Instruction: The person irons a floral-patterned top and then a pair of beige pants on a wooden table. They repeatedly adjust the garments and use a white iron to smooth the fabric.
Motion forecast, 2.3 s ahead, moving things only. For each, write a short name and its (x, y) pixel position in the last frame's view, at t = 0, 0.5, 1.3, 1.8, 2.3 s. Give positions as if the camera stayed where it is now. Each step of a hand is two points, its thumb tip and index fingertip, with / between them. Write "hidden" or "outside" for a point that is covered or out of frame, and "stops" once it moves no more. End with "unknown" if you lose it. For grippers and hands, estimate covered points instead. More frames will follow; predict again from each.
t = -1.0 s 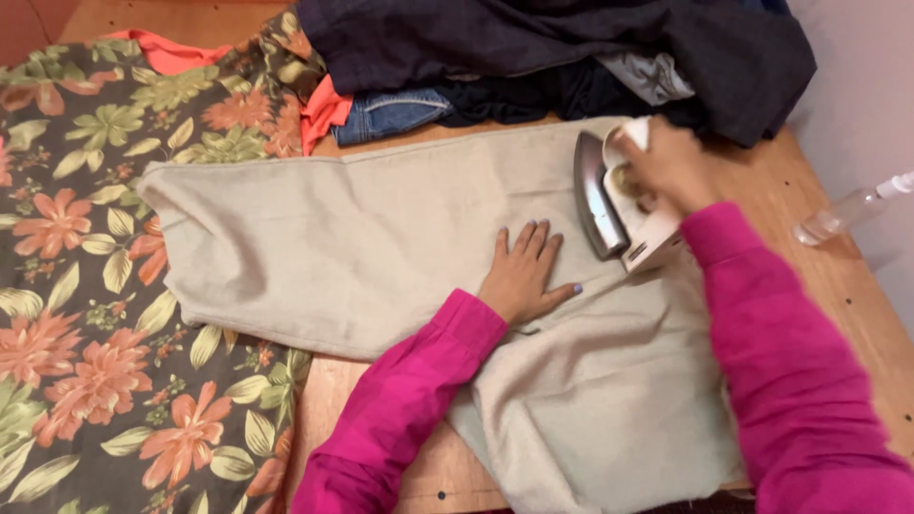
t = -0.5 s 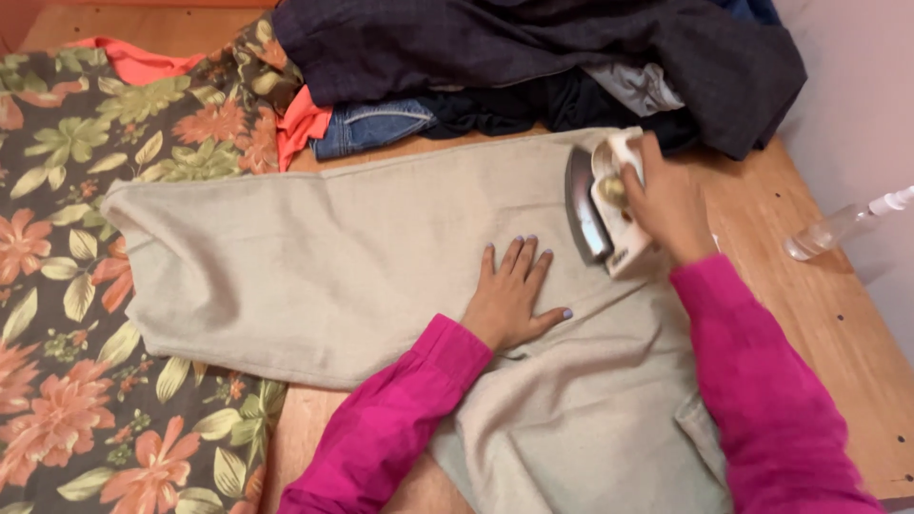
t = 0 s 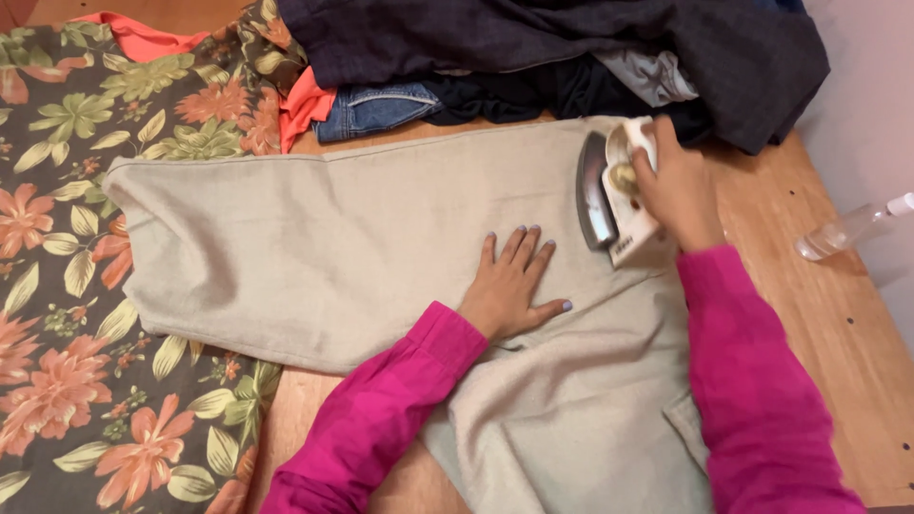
white clothes iron: (621, 193) (618, 195) (602, 209) (583, 201) (584, 195)
left hand: (567, 306)/(547, 242) (568, 308)/(549, 244) (505, 265)/(498, 214) (507, 267)/(486, 206) (506, 265)/(482, 205)
right hand: (635, 149)/(646, 130) (634, 150)/(645, 130) (617, 166)/(628, 142) (594, 156)/(604, 134) (594, 150)/(602, 129)

